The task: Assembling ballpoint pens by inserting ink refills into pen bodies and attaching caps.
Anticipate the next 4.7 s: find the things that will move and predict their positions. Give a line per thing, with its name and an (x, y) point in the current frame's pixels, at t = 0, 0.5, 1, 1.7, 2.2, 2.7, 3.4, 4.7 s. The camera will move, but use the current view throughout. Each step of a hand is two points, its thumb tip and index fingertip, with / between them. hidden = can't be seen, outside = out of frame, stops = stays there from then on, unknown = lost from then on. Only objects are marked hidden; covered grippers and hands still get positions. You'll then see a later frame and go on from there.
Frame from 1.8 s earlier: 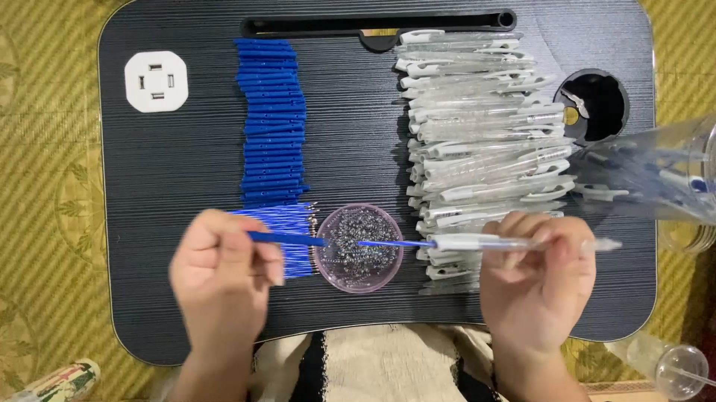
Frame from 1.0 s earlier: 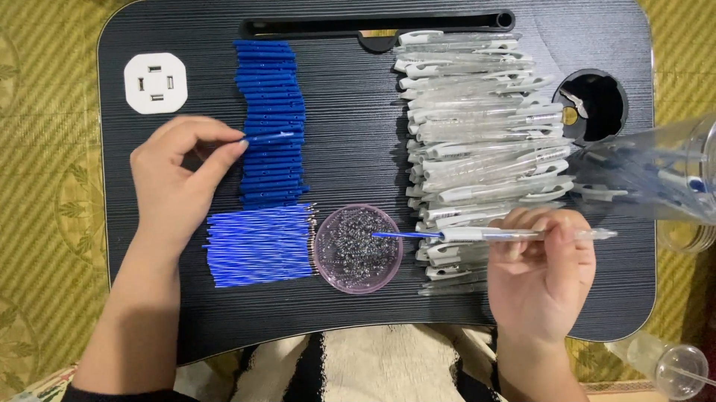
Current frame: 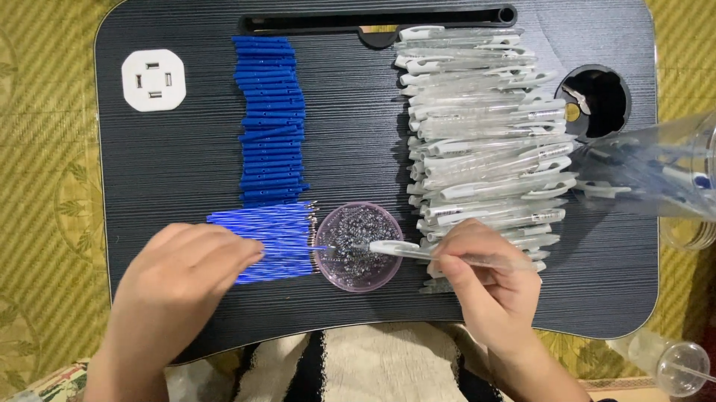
clear pen barrel with white clip: (453, 257) (567, 124) (518, 69) hidden hidden hidden hidden hidden
blue ink refill: (280, 249) (264, 236) hidden hidden hidden hidden hidden hidden
clear pen barrel with white clip: hidden hidden hidden hidden hidden (618, 331) (415, 289) (495, 265)
blue pen plunger: hidden hidden hidden hidden hidden hidden (355, 280) (222, 265)
blue ink refill: hidden hidden hidden hidden hidden hidden (437, 295) (306, 254)
left hand: (252, 254)/(254, 252) (238, 243)/(241, 233) (238, 243)/(238, 231) (226, 240)/(227, 228) (225, 240)/(221, 233) (327, 313)/(337, 280) (317, 265)/(337, 269) (190, 261)/(190, 260)
right hand: (447, 259)/(441, 258) (554, 128)/(569, 116) (495, 76)/(496, 65) (661, 61)/(633, 53) unknown

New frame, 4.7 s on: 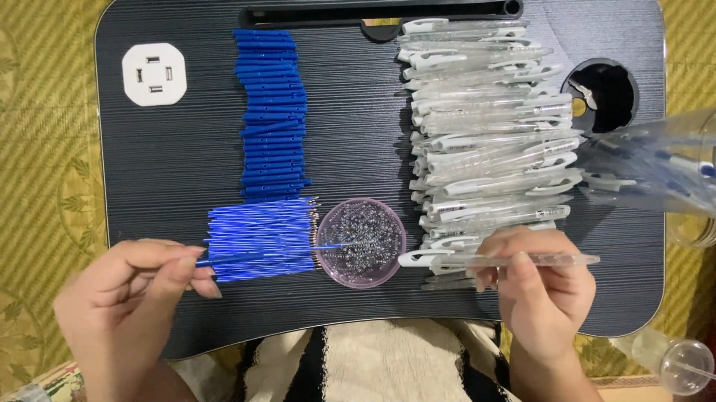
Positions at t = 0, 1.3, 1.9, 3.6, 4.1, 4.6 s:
clear pen barrel with white clip: (499, 260) (506, 237) (499, 238) hidden hidden hidden
blue pen plunger: (224, 260) (189, 245) (203, 237) hidden hidden hidden
blue ink refill: (308, 249) (273, 236) (272, 231) hidden hidden hidden
left hand: (192, 256)/(192, 255) (152, 233)/(159, 236) (167, 231)/(174, 233) (215, 136)/(212, 125) (190, 172)/(176, 151) (261, 235)/(256, 210)
right hand: (519, 255)/(502, 255) (534, 241)/(554, 227) (292, 331)/(318, 311) (519, 348)/(526, 319) unknown

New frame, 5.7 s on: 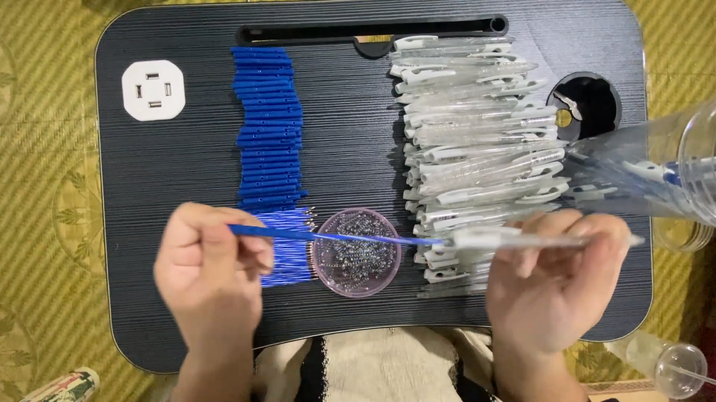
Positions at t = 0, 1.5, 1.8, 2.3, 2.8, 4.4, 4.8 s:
clear pen barrel with white clip: (544, 240) (499, 208) (494, 208) (492, 208) hidden hidden hidden
blue pen plunger: (271, 232) (211, 239) (216, 239) (223, 246) (131, 189) hidden hidden
blue ink refill: (378, 239) (316, 236) (319, 238) (315, 250) (269, 235) hidden hidden
left hand: (221, 216)/(239, 230) (156, 225)/(170, 240) (161, 228)/(173, 238) (180, 259)/(174, 250) (131, 211)/(111, 199) (206, 172)/(206, 158) (251, 217)/(258, 205)
right hand: (604, 237)/(566, 242) (530, 216)/(536, 207) (526, 215)/(539, 203) (381, 260)/(369, 245) (321, 243)/(307, 244) unknown

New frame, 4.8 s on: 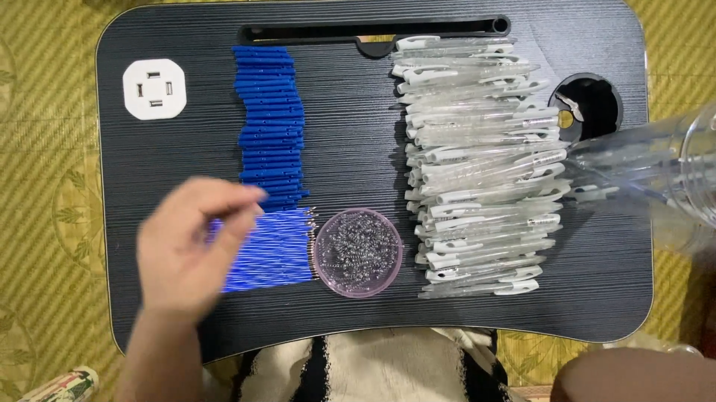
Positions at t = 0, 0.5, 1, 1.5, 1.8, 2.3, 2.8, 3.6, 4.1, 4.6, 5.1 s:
clear pen barrel with white clip: hidden (408, 323) (451, 258) (531, 238) (553, 229) (552, 230) (517, 233) (537, 214) (477, 212) (482, 100) hidden
blue pen plunger: hidden (370, 309) (389, 260) (324, 240) (271, 232) (258, 155) hidden hidden hidden hidden hidden
blue ink refill: hidden hidden (468, 255) (419, 239) (431, 223) (432, 225) (402, 230) (256, 240) (276, 257) (298, 261) (295, 268)
left hand: (253, 217)/(260, 206) (354, 303)/(356, 297) (356, 262)/(349, 270) (285, 235)/(290, 249) (229, 230)/(234, 236) (237, 170)/(230, 162) (260, 190)/(262, 175) (235, 251)/(239, 248) (231, 259)/(252, 258) (248, 289)/(305, 259) (241, 290)/(315, 266)

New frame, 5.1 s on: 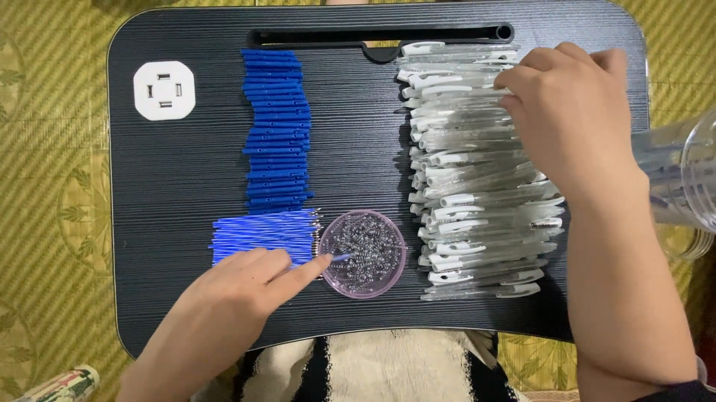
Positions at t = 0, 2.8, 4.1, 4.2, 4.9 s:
blue ink refill: (302, 264) (266, 209) stops
clear pen barrel with white clip: hidden (669, 318) (485, 264) (482, 260) (528, 237)
blue pen plunger: hidden hidden (373, 249) (373, 253) (300, 236)
blue ink refill: hidden hidden (474, 264) (471, 260) (389, 236)
left hand: (249, 284)/(322, 262) (207, 253)/(229, 235) (342, 243)/(346, 251) (336, 246)/(340, 252) (256, 226)/(265, 237)
right hand: (515, 94)/(504, 91) (653, 310)/(623, 297) (513, 268)/(488, 260) (515, 263)/(491, 257) (571, 233)/(539, 236)

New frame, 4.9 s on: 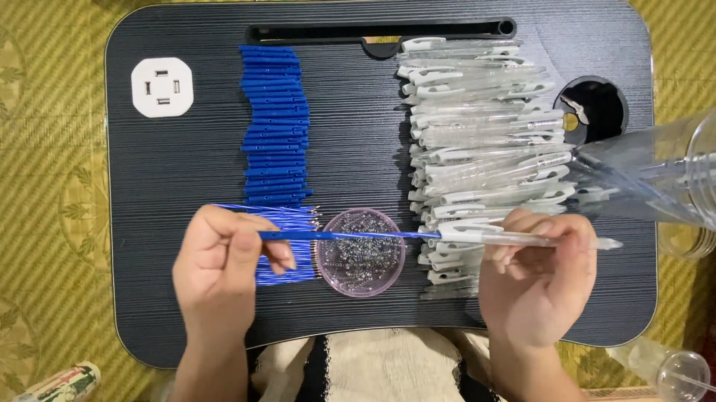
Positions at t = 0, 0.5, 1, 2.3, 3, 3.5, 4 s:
clear pen barrel with white clip: (528, 238) (472, 260) (554, 232) hidden hidden hidden hidden
blue pen plunger: (296, 236) (205, 240) (209, 235) (263, 263) (232, 196) hidden hidden
blue ink refill: (386, 236) (306, 227) (310, 225) (337, 270) (275, 238) hidden hidden
left hand: (251, 225)/(261, 236) (157, 232)/(165, 244) (159, 229)/(167, 240) (225, 253)/(229, 254) (220, 207)/(212, 195) (246, 173)/(243, 163) (227, 214)/(229, 212)
right hand: (572, 234)/(539, 236) (483, 255)/(469, 259) (571, 245)/(587, 241) (378, 280)/(368, 257) (307, 249)/(299, 246) (311, 261)/(320, 264) (348, 276)/(352, 266)

